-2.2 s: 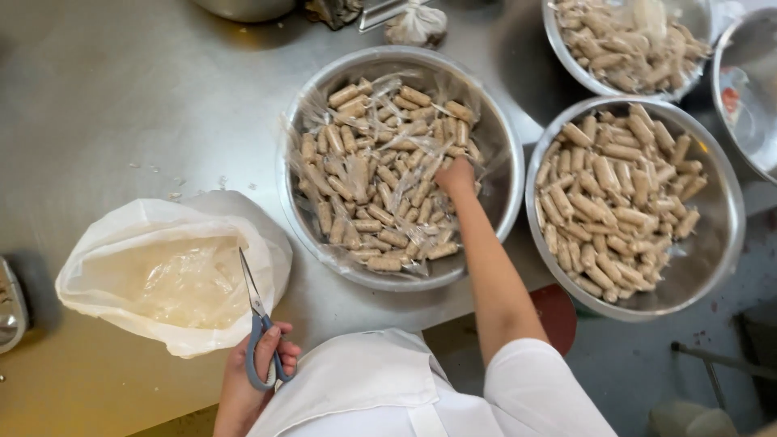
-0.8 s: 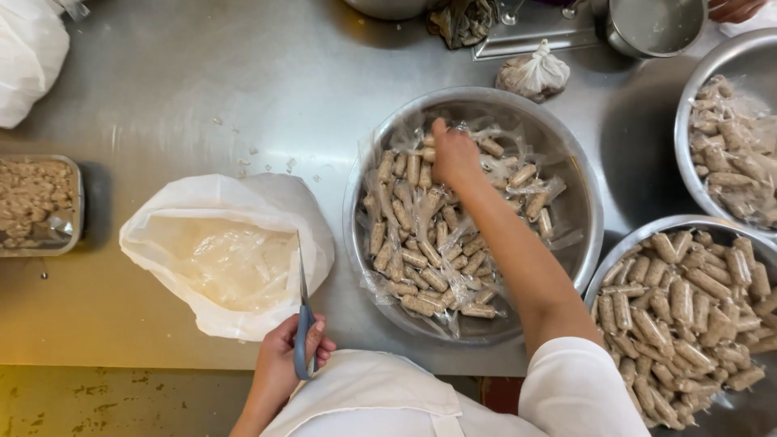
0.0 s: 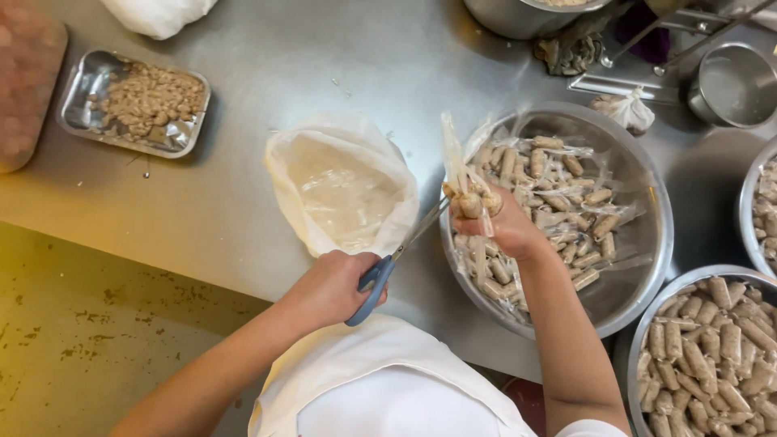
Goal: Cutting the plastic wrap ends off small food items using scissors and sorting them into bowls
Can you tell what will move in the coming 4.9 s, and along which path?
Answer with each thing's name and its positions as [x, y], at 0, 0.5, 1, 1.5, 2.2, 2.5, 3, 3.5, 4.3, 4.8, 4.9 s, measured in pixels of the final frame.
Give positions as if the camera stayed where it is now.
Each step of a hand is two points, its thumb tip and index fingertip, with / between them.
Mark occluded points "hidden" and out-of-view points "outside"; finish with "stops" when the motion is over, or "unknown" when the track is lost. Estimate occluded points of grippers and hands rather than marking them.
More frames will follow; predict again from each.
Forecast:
blue-handled scissors: [392, 260] [360, 205] [307, 249] [314, 251] [307, 251] [305, 256] [304, 259] [302, 259] [294, 261] [274, 257] [299, 281]
bunch of small plastic-wrapped sausages: [472, 199] [383, 246] [412, 215] [407, 222] [396, 221] [398, 225] [395, 222] [384, 225] [369, 215] [392, 181] [406, 171]
left hand: [390, 293]/[381, 273] [357, 239]/[357, 196] [302, 284]/[308, 264] [297, 287]/[304, 269] [294, 284]/[300, 280] [294, 289]/[287, 287] [287, 291]/[285, 290] [285, 292]/[285, 290] [284, 295]/[293, 290] [276, 286]/[288, 293] [296, 312]/[305, 325]
right hand: [449, 230]/[455, 204] [365, 279]/[365, 265] [399, 236]/[399, 210] [405, 244]/[390, 214] [389, 244]/[375, 210] [391, 251]/[379, 217] [387, 244]/[385, 206] [375, 252]/[374, 221] [360, 238]/[368, 217] [381, 186]/[383, 170] [402, 168]/[399, 151]

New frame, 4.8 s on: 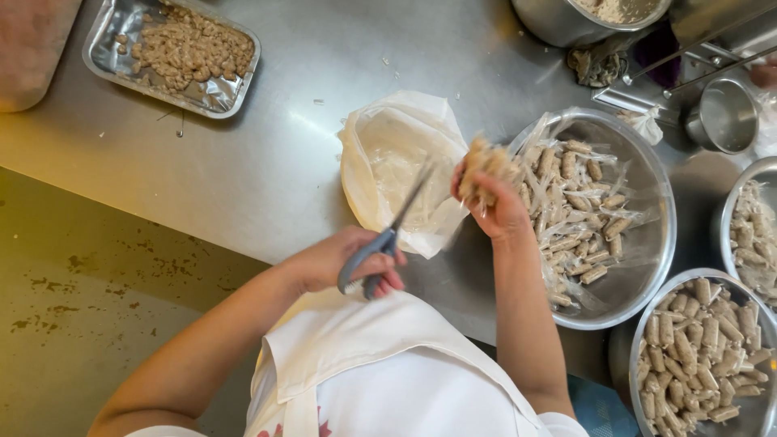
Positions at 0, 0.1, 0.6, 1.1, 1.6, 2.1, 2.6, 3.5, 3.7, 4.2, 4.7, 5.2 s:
blue-handled scissors: [391, 233] [422, 257] [433, 249] [429, 252] [429, 245] [430, 241] [413, 250] [409, 258] [390, 247] [436, 245] [481, 245] [471, 231]
bunch of small plastic-wrapped sausages: [488, 170] [504, 161] [501, 175] [505, 174] [503, 179] [492, 184] [483, 192] [504, 231] [462, 216] [608, 292] hidden hidden
left hand: [397, 261]/[400, 269] [425, 286]/[424, 300] [437, 275]/[437, 286] [432, 276]/[429, 289] [437, 273]/[432, 283] [435, 267]/[433, 279] [419, 272]/[417, 286] [406, 279]/[407, 288] [388, 265]/[385, 279] [444, 273]/[440, 263] [488, 273]/[480, 266] [478, 255]/[470, 247]
right hand: [478, 174]/[477, 159] [504, 158]/[496, 142] [494, 165]/[500, 153] [502, 165]/[508, 152] [507, 168]/[499, 161] [500, 173]/[485, 169] [476, 182]/[475, 168] [481, 222]/[484, 221] [444, 215]/[461, 208] [613, 285]/[608, 279] [626, 288]/[625, 284] [642, 235]/[647, 234]

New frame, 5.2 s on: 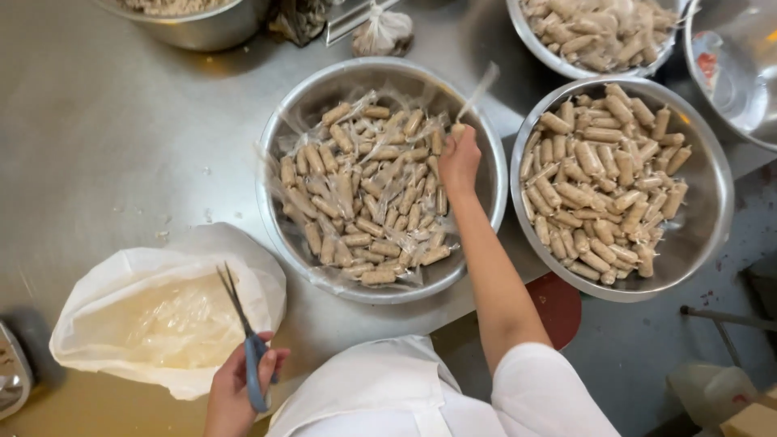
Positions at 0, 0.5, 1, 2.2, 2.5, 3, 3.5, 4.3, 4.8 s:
blue-handled scissors: [251, 337] [266, 314] [262, 331] [239, 368] [221, 380] [85, 386] [185, 412] [187, 419] [179, 424]
bunch of small plastic-wrapped sausages: [458, 132] [479, 119] [429, 169] [502, 110] [347, 200] [221, 337] [215, 316] [230, 312] [238, 318]
left hand: [271, 355]/[272, 341] [287, 329]/[285, 318] [282, 347]/[282, 334] [256, 395]/[250, 369] [240, 412]/[213, 371] [140, 412]/[112, 388] outside/[209, 429] outside outside
right hand: [453, 143]/[457, 136] [467, 123]/[473, 105] [427, 182]/[454, 155] [496, 119]/[491, 90] [335, 238]/[330, 198] [228, 365]/[209, 333] [218, 338]/[210, 307] [247, 302]/[236, 305] [252, 308]/[239, 308]

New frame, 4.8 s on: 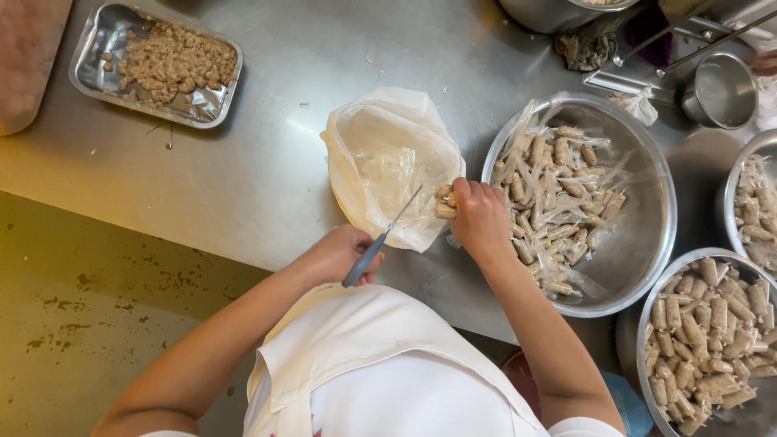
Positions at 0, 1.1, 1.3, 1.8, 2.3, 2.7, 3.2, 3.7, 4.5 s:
blue-handled scissors: [384, 235] [394, 202] [450, 248] [471, 202] [427, 234] [422, 232] [412, 231] [404, 231] [392, 232]
bunch of small plastic-wrapped sausages: [448, 202] [541, 146] [539, 144] [494, 147] [514, 146] [496, 153] [483, 154] [481, 158] [461, 177]
left hand: [385, 263]/[380, 263] [409, 229]/[411, 233] [442, 277]/[448, 265] [455, 210]/[461, 170] [425, 262]/[426, 248] [419, 261]/[418, 260] [410, 260]/[408, 262] [404, 259]/[401, 264] [396, 257]/[393, 263]
right hand: [462, 204]/[460, 196] [533, 144]/[534, 125] [528, 139]/[530, 121] [492, 143]/[481, 142] [514, 137]/[506, 137] [488, 145]/[482, 139] [477, 147]/[469, 140] [472, 150]/[468, 147] [448, 168]/[458, 164]

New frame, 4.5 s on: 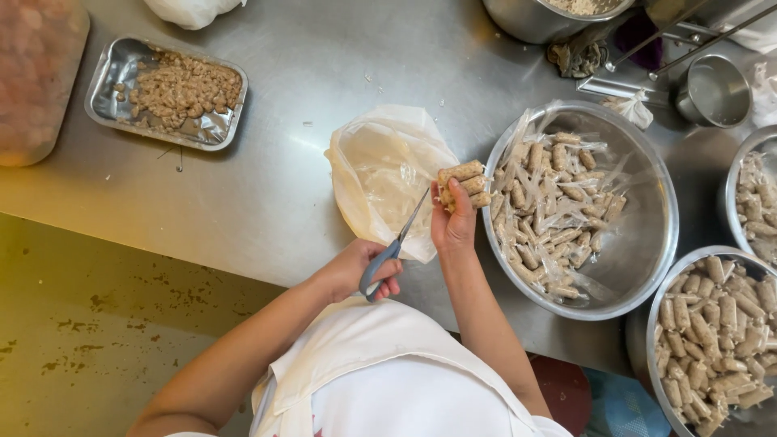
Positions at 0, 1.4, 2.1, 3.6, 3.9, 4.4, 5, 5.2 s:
blue-handled scissors: [398, 243] [490, 237] [491, 227] [507, 239] [495, 242] [488, 264] [416, 240] [401, 240]
bunch of small plastic-wrapped sausages: hidden hidden [603, 195] [540, 229] [614, 224] [597, 199] [485, 197] [473, 192]
left hand: [403, 267]/[400, 274] [500, 257]/[496, 256] [504, 247]/[497, 246] [521, 262]/[509, 251] [510, 264]/[498, 255] [498, 290]/[483, 265] [417, 271]/[402, 264] [400, 272]/[386, 266]
right hand: [450, 179]/[459, 174] [596, 247]/[597, 245] [608, 201]/[614, 195] [539, 248]/[543, 227] [601, 237]/[602, 216] [579, 214]/[593, 199] [480, 219]/[479, 192] [469, 213]/[467, 188]

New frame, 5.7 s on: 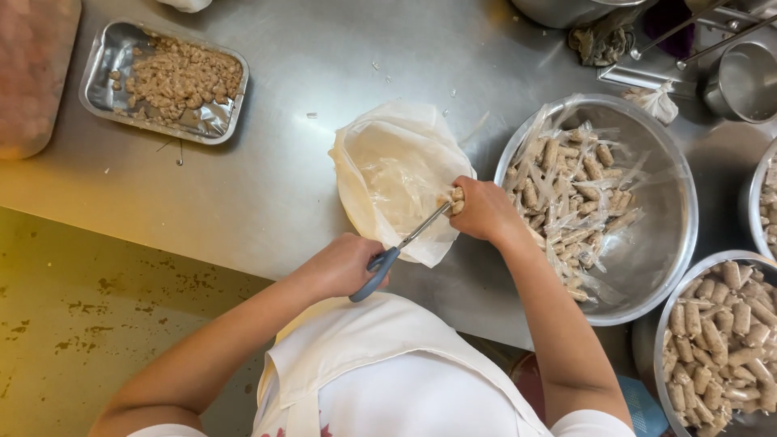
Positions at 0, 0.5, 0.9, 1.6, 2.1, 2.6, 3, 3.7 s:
blue-handled scissors: [397, 249] [391, 247] [388, 260] [380, 255] [375, 249] [383, 241] [422, 261] [415, 255]
bunch of small plastic-wrapped sausages: [454, 200] [442, 208] [437, 221] [446, 216] [457, 213] [483, 177] [499, 171] [493, 182]
left hand: [391, 280]/[378, 272] [386, 280]/[383, 279] [385, 289]/[380, 288] [377, 289]/[371, 287] [370, 281]/[373, 275] [386, 275]/[388, 275] [427, 291]/[424, 299] [422, 280]/[419, 293]
right hand: [456, 221]/[453, 195] [450, 227]/[445, 207] [448, 236]/[440, 218] [456, 232]/[448, 213] [462, 231]/[449, 206] [475, 194]/[466, 174] [500, 163]/[501, 146] [490, 175]/[502, 160]

